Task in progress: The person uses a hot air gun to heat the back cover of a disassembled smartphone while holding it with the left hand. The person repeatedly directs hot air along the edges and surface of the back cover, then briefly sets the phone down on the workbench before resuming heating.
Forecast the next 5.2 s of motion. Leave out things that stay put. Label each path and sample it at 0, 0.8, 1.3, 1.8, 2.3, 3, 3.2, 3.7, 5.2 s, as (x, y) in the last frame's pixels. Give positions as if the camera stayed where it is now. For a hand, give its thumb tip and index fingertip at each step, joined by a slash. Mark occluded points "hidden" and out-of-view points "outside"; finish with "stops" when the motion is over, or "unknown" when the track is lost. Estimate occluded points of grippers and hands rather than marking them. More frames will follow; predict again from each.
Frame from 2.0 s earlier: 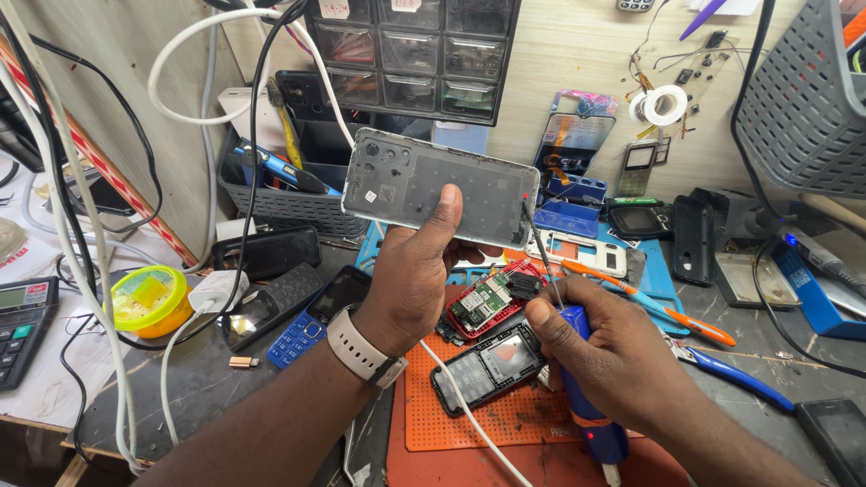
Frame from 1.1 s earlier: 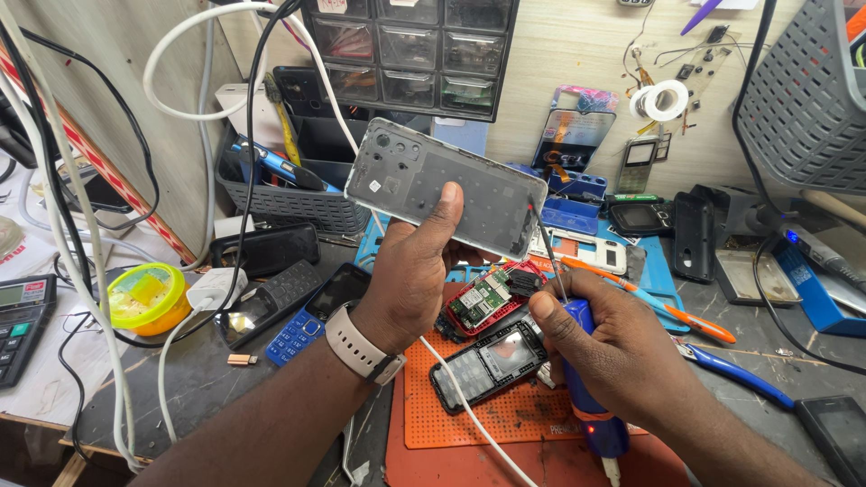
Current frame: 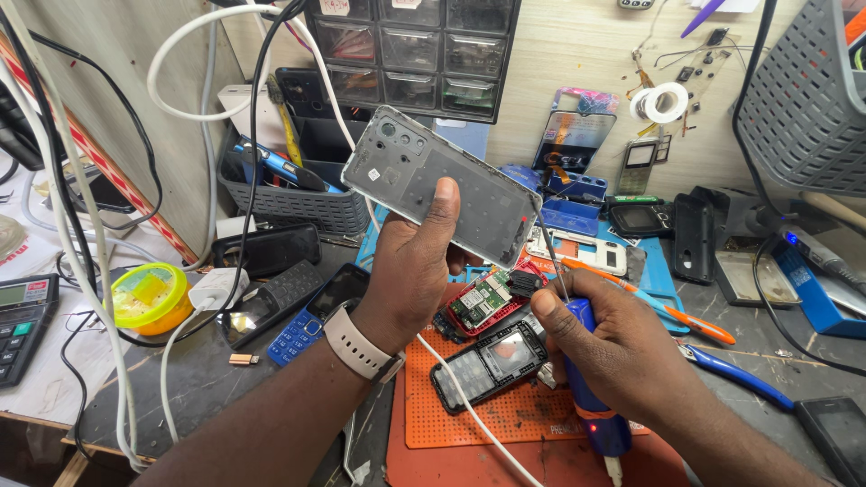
gray smartphone back cover: (441, 187) (481, 221) (478, 201) (435, 169) (434, 172) (431, 169) (430, 170) (436, 173) (444, 174)
blue corded tool with metal tip: (593, 379) (613, 339) (586, 367) (582, 396) (584, 394) (585, 392) (585, 393) (585, 392) (592, 388)
left hand: (445, 185)/(476, 215) (495, 232)/(513, 229) (495, 232)/(512, 238) (461, 203)/(480, 203) (457, 200)/(478, 209) (455, 200)/(475, 215) (455, 200)/(475, 215) (458, 205)/(478, 219) (462, 211)/(486, 213)
right hand: (538, 301)/(540, 323) (572, 278)/(575, 268) (543, 295)/(542, 302) (508, 326)/(520, 337) (511, 323)/(520, 334) (514, 321)/(524, 335) stops

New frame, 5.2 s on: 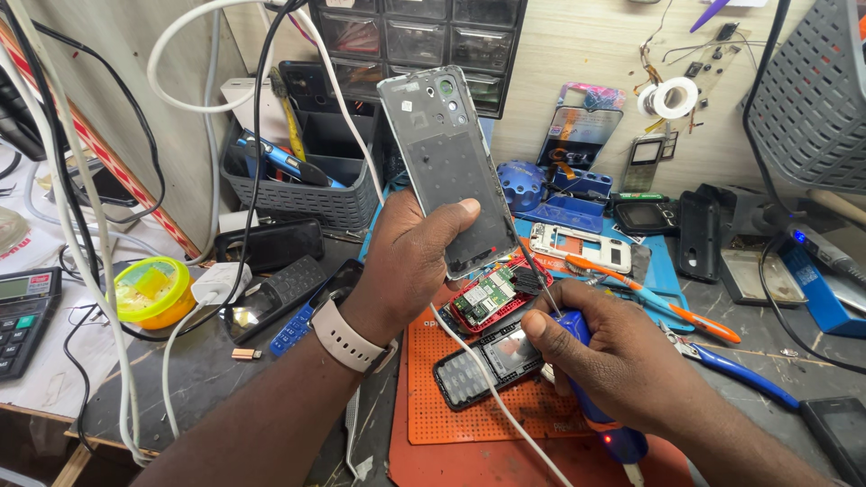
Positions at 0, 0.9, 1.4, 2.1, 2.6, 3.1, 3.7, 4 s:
blue corded tool with metal tip: (595, 387) (601, 389) (601, 388) (602, 384) (602, 381) (612, 366) (607, 381) (607, 381)
right hand: (522, 320)/(531, 335) (528, 334)/(539, 343) (525, 321)/(534, 339) (525, 317)/(536, 333) (527, 317)/(537, 334) (549, 306)/(552, 319) (529, 321)/(543, 340) (530, 318)/(541, 338)

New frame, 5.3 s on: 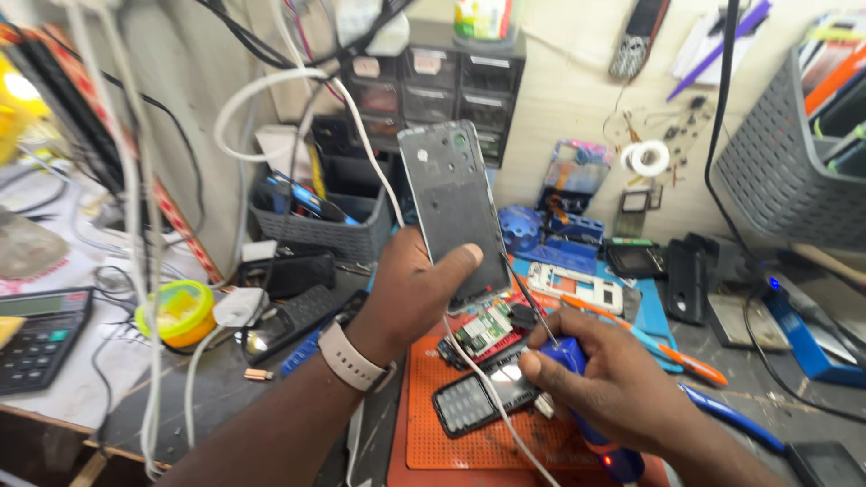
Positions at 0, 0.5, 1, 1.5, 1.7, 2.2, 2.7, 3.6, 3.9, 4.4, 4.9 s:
gray smartphone back cover: (453, 214) (455, 223) (438, 211) (448, 222) (446, 223) (442, 220) (441, 223) (439, 222) (441, 224) (436, 226) (434, 219)
blue corded tool with metal tip: (595, 410) (587, 408) (567, 411) (570, 415) (571, 415) (570, 416) (572, 414) (564, 420) stops
left hand: (472, 256)/(487, 252) (461, 263)/(475, 222) (415, 203)/(465, 215) (425, 203)/(474, 223) (426, 204)/(474, 223) (421, 205)/(471, 215) (418, 203)/(468, 225) (415, 205)/(469, 214) (413, 205)/(467, 230) (404, 204)/(464, 217) (407, 203)/(461, 215)
right hand: (523, 365)/(536, 369) (543, 358)/(542, 329) (517, 369)/(510, 327) (518, 376)/(517, 331) (526, 376)/(521, 330) (520, 377)/(516, 338) (528, 370)/(521, 338) (517, 376)/(512, 343) stops

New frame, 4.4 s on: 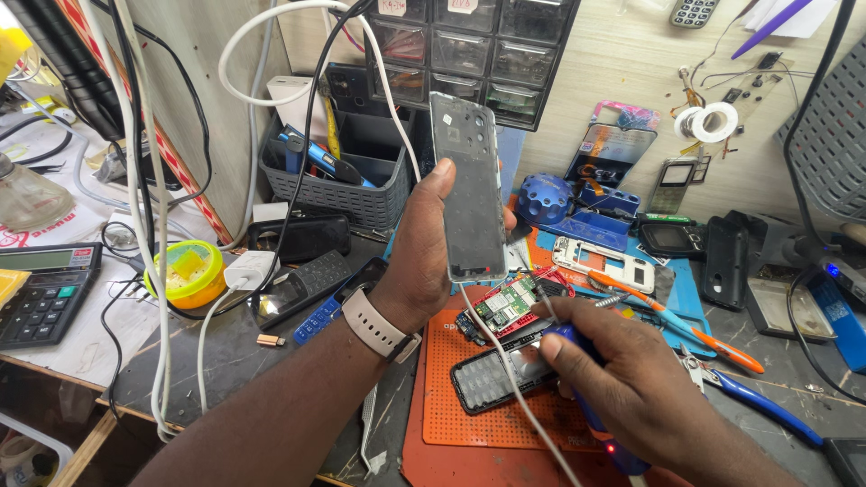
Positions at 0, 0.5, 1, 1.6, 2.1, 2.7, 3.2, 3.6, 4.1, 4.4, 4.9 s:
gray smartphone back cover: (468, 187) (467, 178) (464, 181) (479, 192) (481, 196) (478, 209) (481, 219) stops
blue corded tool with metal tip: (594, 396) (594, 397) (594, 401) (613, 395) (599, 385) (592, 387) stops
left hand: (435, 160)/(498, 178) (438, 160)/(495, 176) (432, 157)/(492, 162) (445, 157)/(516, 156) (439, 159)/(513, 160) (430, 166)/(501, 178) stops
right hand: (550, 342)/(539, 316) (550, 349)/(536, 320) (547, 343)/(531, 311) (564, 332)/(533, 306) (557, 325)/(535, 310) (555, 329)/(533, 309) (546, 326)/(526, 298) (550, 329)/(533, 312) stops

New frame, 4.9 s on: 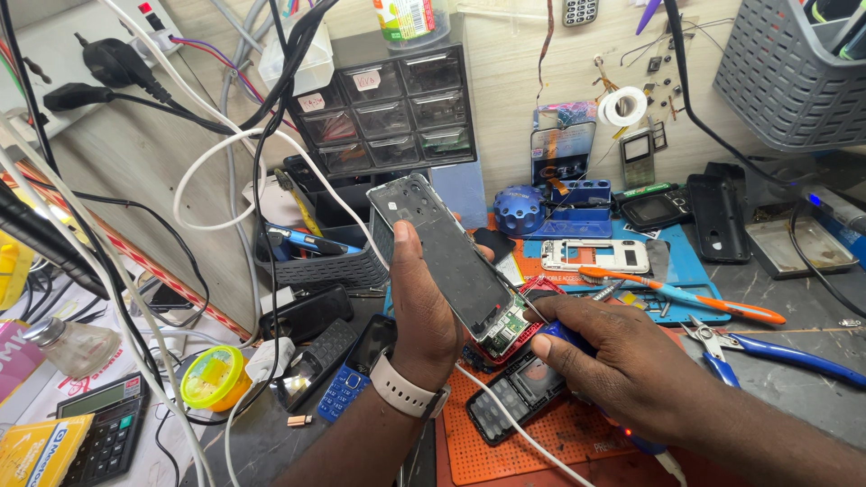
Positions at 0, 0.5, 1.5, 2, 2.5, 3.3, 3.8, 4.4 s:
left hand: (392, 227)/(456, 219) (392, 227)/(454, 218) (388, 230)/(454, 221) (385, 231)/(455, 231) (389, 232)/(463, 239) (398, 235)/(466, 241) stops

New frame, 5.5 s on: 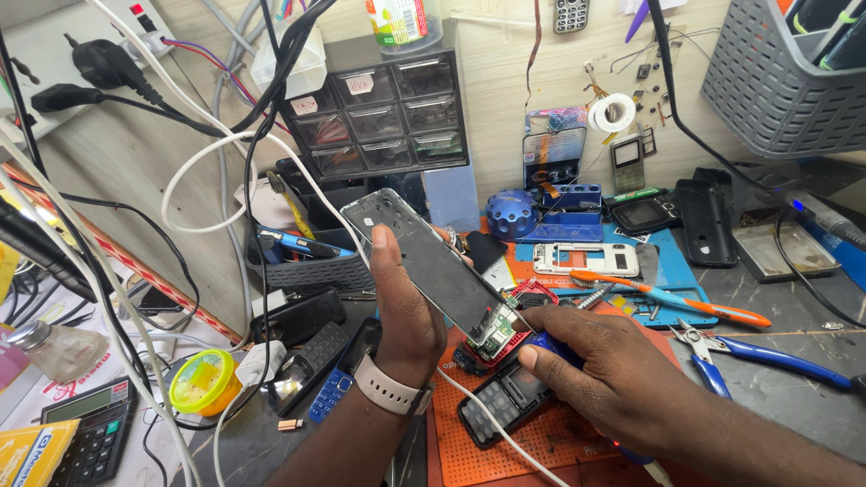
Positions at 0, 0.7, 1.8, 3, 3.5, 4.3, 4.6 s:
gray smartphone back cover: (424, 266) (409, 259) (397, 257) (401, 252) (405, 248) (410, 255) (410, 257)
black keypad phone front housing: (509, 402) (510, 416) (510, 417) (532, 437) stops
left hand: (369, 235)/(444, 237) (352, 229)/(429, 231) (333, 236)/(418, 228) (337, 216)/(423, 225) (342, 207)/(433, 224) stops
right hand: (525, 353)/(515, 329) (525, 356)/(515, 331) (521, 355)/(516, 332) (519, 358)/(504, 344) (526, 356)/(506, 342) (531, 364)/(517, 363) (524, 356)/(507, 355)

